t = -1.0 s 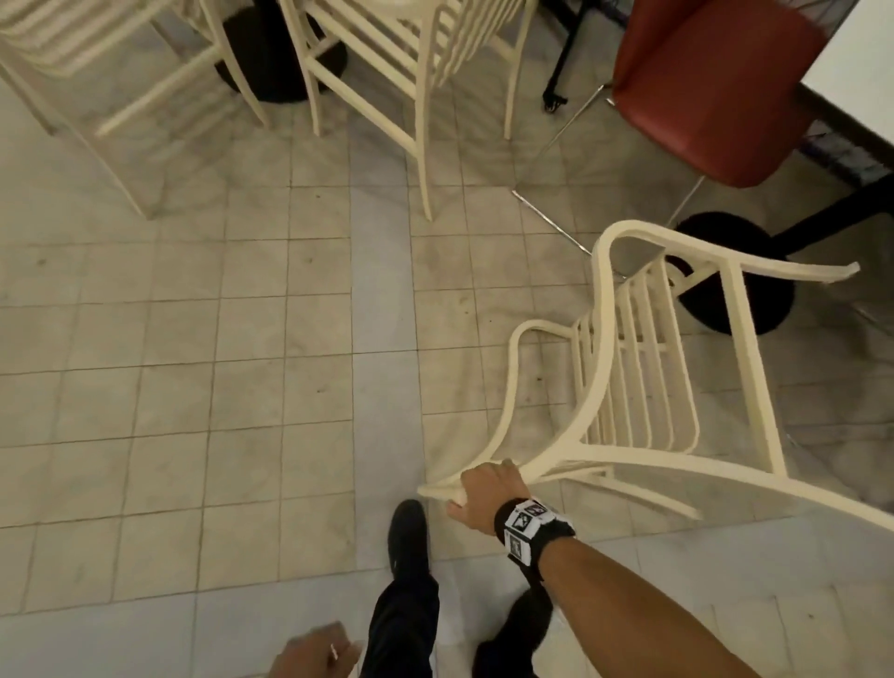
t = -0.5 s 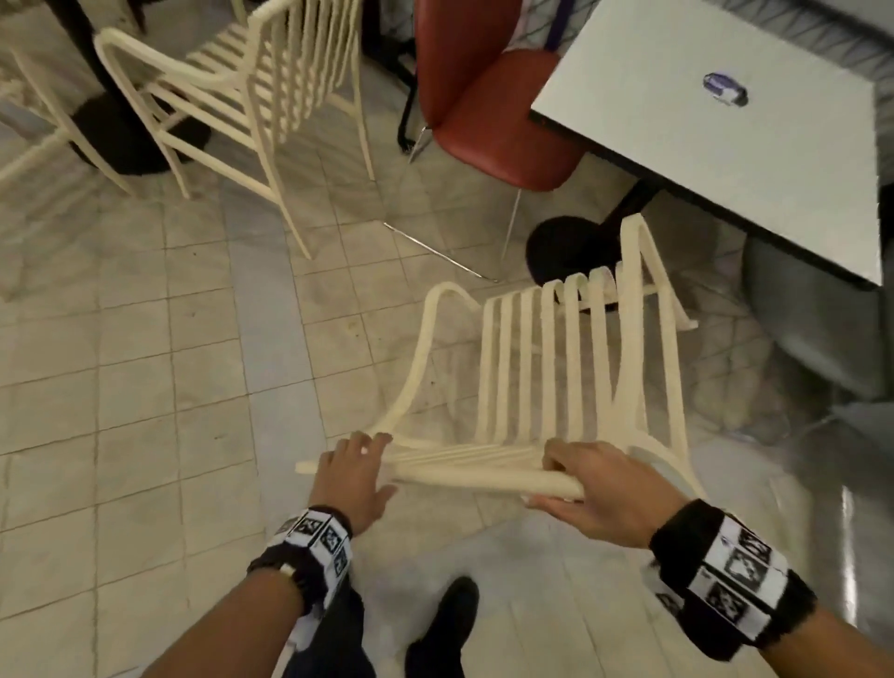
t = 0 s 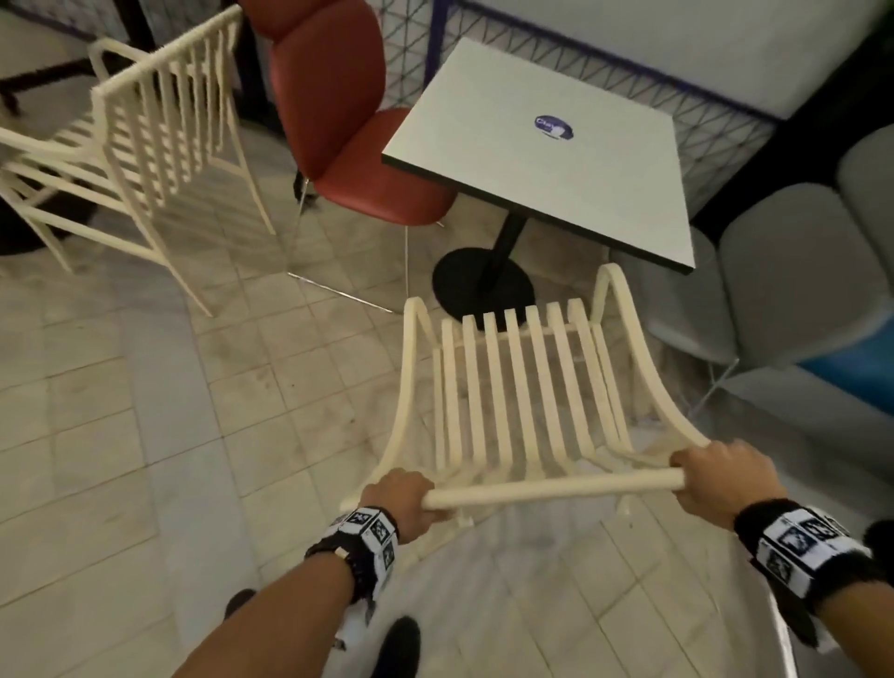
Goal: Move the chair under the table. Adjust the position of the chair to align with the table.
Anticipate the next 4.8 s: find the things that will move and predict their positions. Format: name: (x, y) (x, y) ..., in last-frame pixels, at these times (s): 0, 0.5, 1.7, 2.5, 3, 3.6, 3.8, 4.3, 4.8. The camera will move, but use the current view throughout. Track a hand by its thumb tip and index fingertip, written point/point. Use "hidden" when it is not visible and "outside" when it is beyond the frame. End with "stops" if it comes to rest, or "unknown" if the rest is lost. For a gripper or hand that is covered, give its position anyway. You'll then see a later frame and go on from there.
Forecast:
white slatted armchair: (517, 417) (486, 424) (496, 333) (509, 258) stops
left hand: (455, 513)/(428, 508) (402, 449)/(380, 431) (421, 362)/(423, 357) (468, 277)/(462, 271) (437, 266)/(433, 261) (429, 276)/(425, 273) (424, 265)/(425, 262) stops
right hand: (676, 483)/(676, 477) (604, 533)/(614, 535) (587, 422)/(574, 413) (602, 329)/(597, 321) (632, 332)/(618, 324) (625, 347)/(617, 339) (618, 341)/(613, 332) stops

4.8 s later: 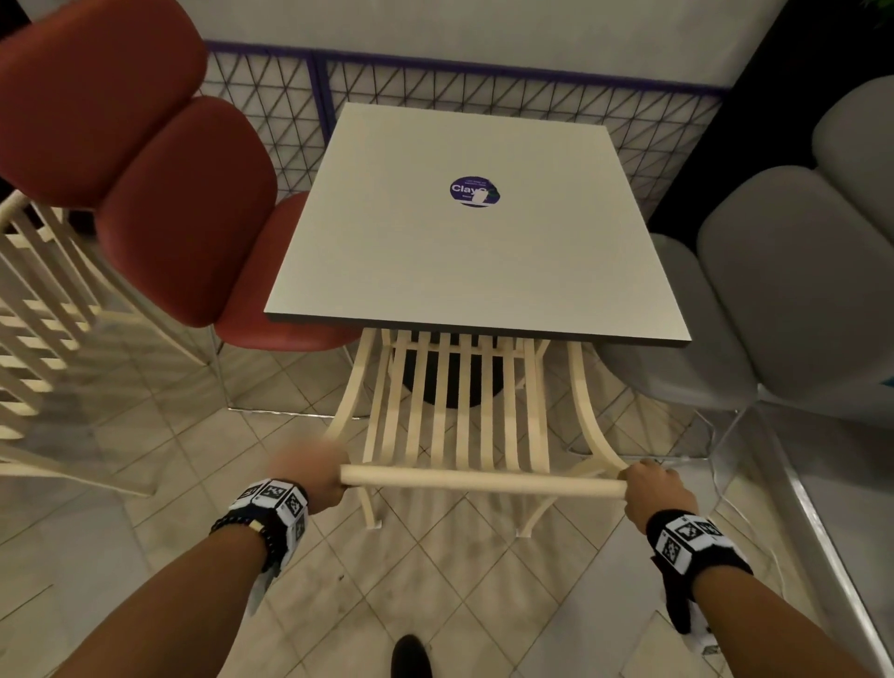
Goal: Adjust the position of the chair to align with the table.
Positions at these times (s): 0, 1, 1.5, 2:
white slatted armchair: (461, 426) (462, 433) (464, 436) (471, 442)
left hand: (349, 481)/(344, 467) (362, 492)/(368, 480) (353, 492)/(360, 487) (382, 526)/(369, 471)
right hand: (633, 503)/(624, 488) (589, 507)/(572, 494) (580, 505)/(566, 491) (576, 550)/(599, 490)

